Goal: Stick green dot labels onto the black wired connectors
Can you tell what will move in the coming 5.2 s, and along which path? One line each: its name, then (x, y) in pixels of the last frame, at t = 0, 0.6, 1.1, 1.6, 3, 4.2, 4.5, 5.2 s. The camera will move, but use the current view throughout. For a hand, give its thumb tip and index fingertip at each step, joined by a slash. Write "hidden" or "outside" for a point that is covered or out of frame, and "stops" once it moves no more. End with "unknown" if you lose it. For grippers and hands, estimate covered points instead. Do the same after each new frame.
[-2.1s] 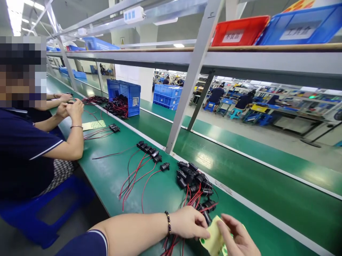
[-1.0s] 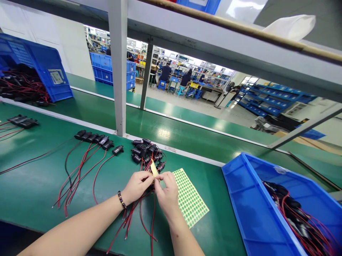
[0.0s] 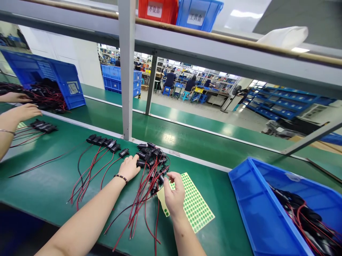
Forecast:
black wired connector: (141, 164) (143, 164) (137, 158) (154, 179) (153, 182) (153, 185) (153, 186) (123, 145)
left hand: (140, 167)/(139, 160) (142, 168)/(143, 162) (147, 164)/(146, 164) (161, 183)/(157, 181) (159, 187)/(157, 185) (154, 188)/(156, 188) (154, 191)/(157, 188) (128, 148)/(125, 143)
right hand: (166, 179)/(166, 175) (165, 178)/(164, 175) (168, 177)/(168, 179) (162, 179)/(162, 184) (159, 184)/(159, 187) (155, 190)/(161, 187) (155, 190)/(162, 187) (158, 178)/(161, 184)

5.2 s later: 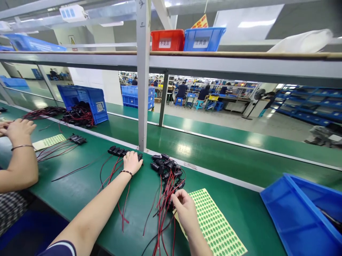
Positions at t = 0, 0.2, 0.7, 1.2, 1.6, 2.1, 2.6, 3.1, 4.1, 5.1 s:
small yellow sticker sheet: (178, 221) (178, 221) (178, 221) (189, 226) (184, 211) (176, 199) (172, 194) (171, 196) (181, 217) (181, 217)
black wired connector: (138, 156) (137, 157) (133, 159) (130, 160) stops
black wired connector: hidden hidden hidden hidden hidden hidden hidden hidden (158, 161) (165, 188)
left hand: (143, 160)/(140, 155) (145, 164)/(146, 156) (135, 160)/(136, 152) (181, 224)/(187, 214) (174, 202)/(187, 206) (176, 189)/(177, 189) (176, 191)/(171, 193) (176, 190)/(170, 191) (163, 172)/(164, 165) (169, 195)/(169, 186)
right hand: (172, 193)/(176, 200) (173, 193)/(176, 200) (187, 189)/(188, 193) (192, 202)/(190, 204) (193, 193)/(194, 197) (182, 196)/(183, 195) (180, 194)/(177, 193) (180, 195)/(176, 196) (186, 191)/(188, 184) (177, 192)/(177, 200)

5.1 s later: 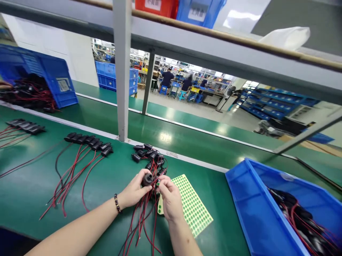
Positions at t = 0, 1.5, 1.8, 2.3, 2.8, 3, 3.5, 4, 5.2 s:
small yellow sticker sheet: (161, 205) (161, 205) (161, 205) (161, 205) (161, 205) (161, 205) (161, 205) (166, 204) (165, 178)
black wired connector: (148, 179) (152, 189) (150, 185) (152, 189) (129, 161) (105, 152) (97, 154) stops
left hand: (152, 186)/(152, 176) (151, 191)/(154, 184) (151, 188)/(152, 181) (149, 193)/(155, 187) (128, 165)/(130, 159) (107, 157)/(106, 150) (95, 149)/(93, 140) (167, 198)/(160, 192) (158, 181)/(158, 188)
right hand: (160, 182)/(160, 189) (156, 191)/(159, 191) (157, 187)/(157, 188) (156, 194)/(161, 192) (160, 182)/(162, 180) (162, 182)/(164, 180) (175, 178)/(175, 177) (179, 177)/(179, 176) (171, 182)/(173, 174)

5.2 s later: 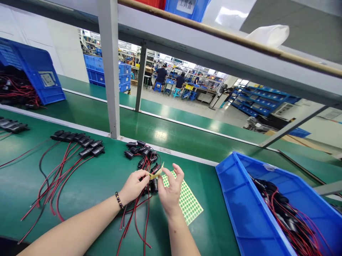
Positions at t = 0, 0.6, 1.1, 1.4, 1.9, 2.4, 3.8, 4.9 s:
small yellow sticker sheet: (157, 173) (154, 167) (158, 169) (173, 167) stops
black wired connector: (129, 154) (129, 154) (129, 154) (129, 154) (124, 149) (138, 162) (148, 178) (148, 178)
left hand: (150, 176)/(150, 182) (152, 177)/(152, 186) (147, 175)/(152, 173) (133, 159)/(129, 148) (127, 150)/(124, 143) (136, 163)/(139, 150) (150, 182)/(154, 176) (148, 182)/(153, 175)
right hand: (162, 176)/(164, 168) (156, 178)/(154, 176) (160, 177)/(159, 177) (163, 176)/(161, 176) (164, 176)/(162, 176) (162, 175)/(160, 176) (153, 180)/(152, 183) (153, 181)/(152, 185)

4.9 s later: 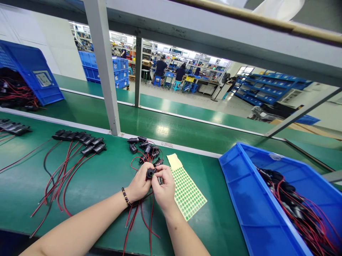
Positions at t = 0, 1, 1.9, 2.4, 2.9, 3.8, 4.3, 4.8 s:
small yellow sticker sheet: (174, 161) (174, 161) (174, 161) (174, 161) (174, 162) (147, 182) stops
black wired connector: (150, 173) (151, 174) (71, 134) (80, 137) (75, 149) stops
left hand: (151, 177)/(155, 170) (149, 179)/(156, 173) (77, 141)/(77, 134) (86, 140)/(87, 134) (147, 165)/(150, 164) (149, 171)/(146, 166) (151, 170)/(149, 174) (152, 174)/(148, 178)
right hand: (155, 176)/(155, 179) (154, 178)/(159, 173) (156, 170)/(158, 168) (175, 163)/(177, 161) (178, 164)/(180, 162) (161, 170)/(158, 166) (153, 175)/(155, 168) (155, 174)/(152, 172)

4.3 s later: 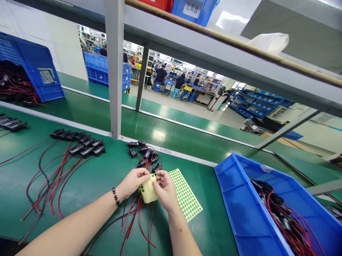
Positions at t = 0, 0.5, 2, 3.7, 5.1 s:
small yellow sticker sheet: (149, 190) (150, 190) (162, 179) hidden (172, 182)
right hand: (154, 180)/(156, 174) (155, 180)/(152, 177) (169, 176)/(168, 173) (169, 176)/(171, 175) (155, 185)/(154, 187)

